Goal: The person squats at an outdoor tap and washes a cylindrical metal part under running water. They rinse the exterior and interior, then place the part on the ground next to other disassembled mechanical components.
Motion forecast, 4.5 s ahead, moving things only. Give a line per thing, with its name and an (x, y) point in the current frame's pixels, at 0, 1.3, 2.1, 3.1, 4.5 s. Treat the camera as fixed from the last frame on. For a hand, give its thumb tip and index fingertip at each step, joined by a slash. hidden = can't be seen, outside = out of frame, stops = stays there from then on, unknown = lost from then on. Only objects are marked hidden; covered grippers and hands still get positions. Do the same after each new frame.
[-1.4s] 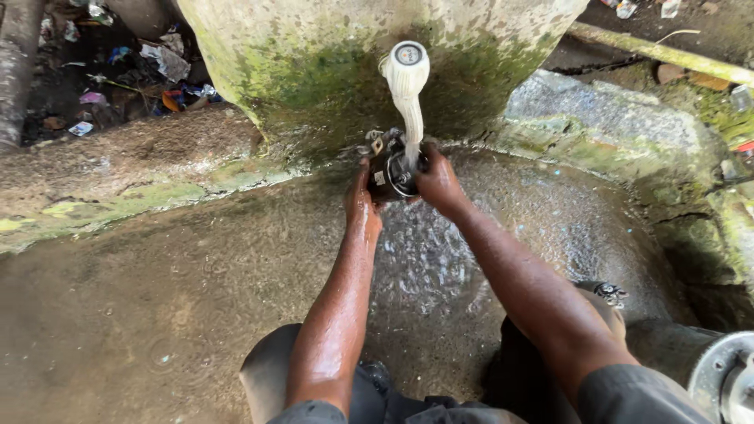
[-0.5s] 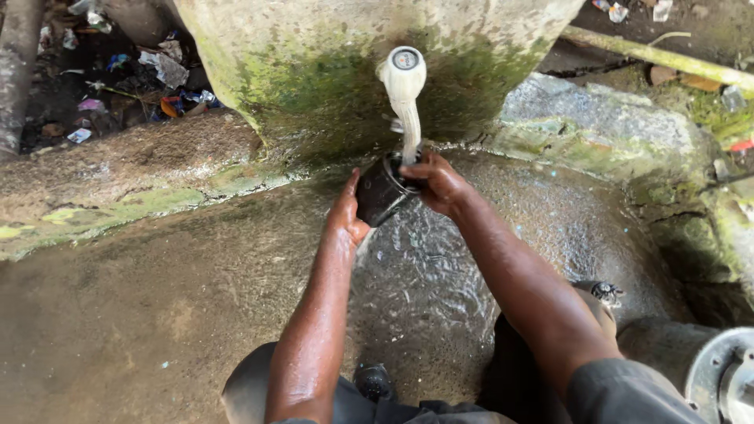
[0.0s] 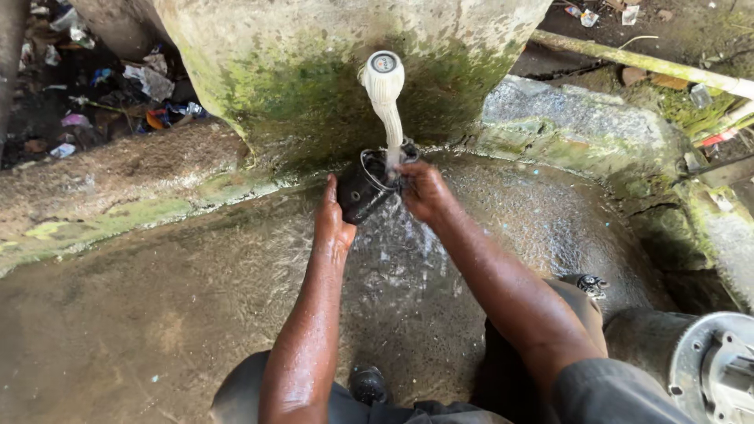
black cylindrical motor housing: (366, 187) (372, 202) (372, 209) (364, 195) (378, 205)
left hand: (332, 177)/(350, 174) (341, 182)/(353, 185) (345, 180)/(358, 190) (331, 178)/(349, 175) (360, 193)/(377, 191)
right hand: (399, 161)/(394, 157) (385, 184)/(393, 180) (395, 189)/(379, 182) (385, 174)/(378, 170) (396, 184)/(389, 172)

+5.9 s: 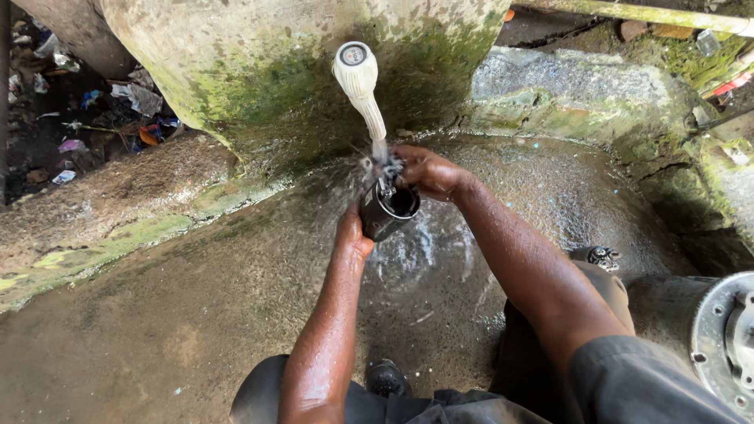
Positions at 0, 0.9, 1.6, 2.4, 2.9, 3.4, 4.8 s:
black cylindrical motor housing: (388, 208) (376, 217) (385, 212) (367, 187) (361, 195) (366, 195) (369, 190)
left hand: (362, 192)/(375, 189) (351, 189)/(367, 199) (354, 190)/(367, 196) (329, 183)/(347, 178) (325, 185)/(345, 181) (330, 183)/(348, 181) (327, 184)/(354, 175)
right hand: (398, 180)/(379, 153) (383, 168)/(378, 163) (403, 137)/(389, 144) (383, 178)/(385, 161) (398, 177)/(385, 168) (405, 169)/(406, 179) (439, 143)/(381, 155)

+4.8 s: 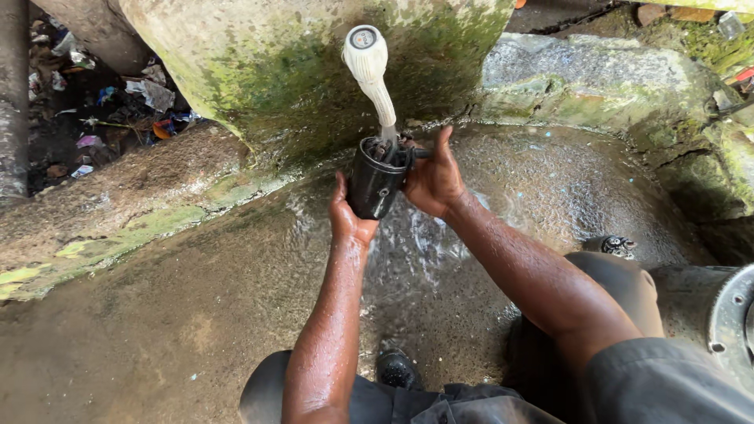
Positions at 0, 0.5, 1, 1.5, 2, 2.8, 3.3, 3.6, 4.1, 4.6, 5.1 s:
black cylindrical motor housing: (377, 178) (376, 185) (374, 175) (385, 170) (398, 161) (374, 163) (363, 173) (378, 168) (392, 176) (396, 175) (405, 168)
left hand: (335, 173)/(362, 163) (329, 175)/(363, 166) (350, 169)/(350, 164) (364, 158)/(382, 174) (427, 170)/(416, 164) (319, 186)/(319, 189) (311, 179)/(321, 185) (327, 174)/(333, 174) (358, 167)/(371, 170) (385, 177)/(382, 158) (384, 170)/(384, 157)
right hand: (449, 126)/(389, 141) (399, 166)/(387, 144) (411, 145)/(406, 148) (384, 168)/(391, 163) (436, 156)/(412, 168) (395, 147)/(368, 153) (381, 154)/(352, 166) (394, 155)/(365, 164) (428, 163)/(394, 173) (427, 150)/(408, 160) (436, 142)/(407, 147)

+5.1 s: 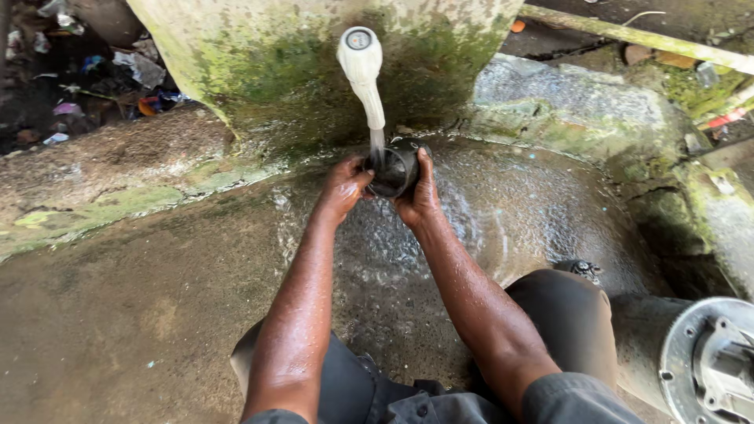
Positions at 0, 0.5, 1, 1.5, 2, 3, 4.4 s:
black cylindrical motor housing: (394, 171) (388, 176) (363, 184) (350, 179) (341, 173) (366, 201) (405, 167)
left hand: (373, 170)/(375, 157) (347, 158)/(361, 169) (331, 174)/(347, 172) (315, 170)/(333, 166) (308, 164)/(334, 157) (348, 186)/(350, 187) (428, 160)/(411, 158)
right hand: (425, 149)/(397, 151) (419, 149)/(381, 153) (355, 195)/(400, 140) (353, 180)/(376, 152) (361, 168)/(353, 148) (392, 106)/(387, 109) (462, 81)/(475, 71)

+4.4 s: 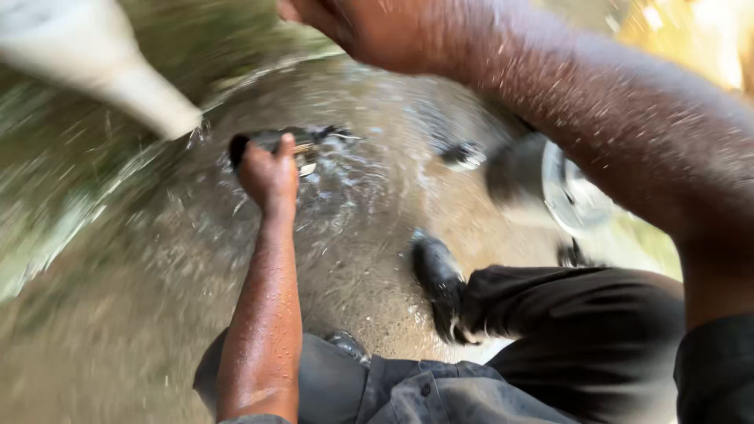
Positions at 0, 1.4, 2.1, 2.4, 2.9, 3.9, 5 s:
black cylindrical motor housing: (271, 154) (551, 195) (670, 263) (719, 276) (715, 281) (713, 240) (669, 107)
left hand: (292, 134)/(272, 141) (556, 152)/(547, 157) (744, 208)/(699, 210) outside/(748, 226) outside/(718, 219) (679, 280)/(745, 193) (690, 148)/(658, 68)
right hand: (292, 34)/(299, 15) (585, 243)/(565, 239) (721, 270)/(704, 219) outside outside (737, 247)/(702, 214) (685, 271)/(667, 274)

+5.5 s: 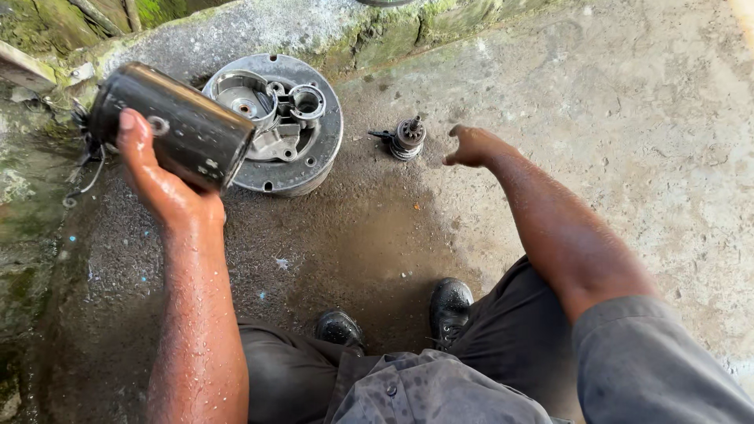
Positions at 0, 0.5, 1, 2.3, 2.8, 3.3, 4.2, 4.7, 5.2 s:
black cylindrical motor housing: (173, 127) (178, 126) (194, 156) (342, 149) (426, 144) (459, 155) (485, 148) (434, 150) (434, 179)
small silver solenoid: (221, 227) (221, 227) (221, 227) (221, 227) (221, 227) (221, 227) (219, 275) (243, 243) (356, 185)
pinion gear drive assembly with lever: (406, 139) (406, 139) (447, 140) (470, 177) (496, 190) (519, 201) (559, 162) (513, 155) (504, 176)
cast aluminium end housing: (266, 114) (266, 114) (266, 114) (266, 114) (266, 114) (266, 114) (266, 114) (280, 162) (477, 74)
left hand: (129, 124)/(141, 98) (126, 127)/(143, 102) (128, 155)/(149, 120) (380, 165)/(323, 114) (456, 189)/(380, 130) (419, 207)/(396, 183) (189, 258)/(180, 261) (257, 199)/(247, 165) (376, 108)/(366, 110)
right hand: (443, 163)/(450, 132) (437, 173)/(464, 141) (427, 153)/(452, 128) (505, 135)/(458, 129) (528, 148)/(463, 143) (542, 168)/(494, 158) (575, 166)/(555, 154) (505, 139)/(484, 135) (490, 172)/(449, 143)

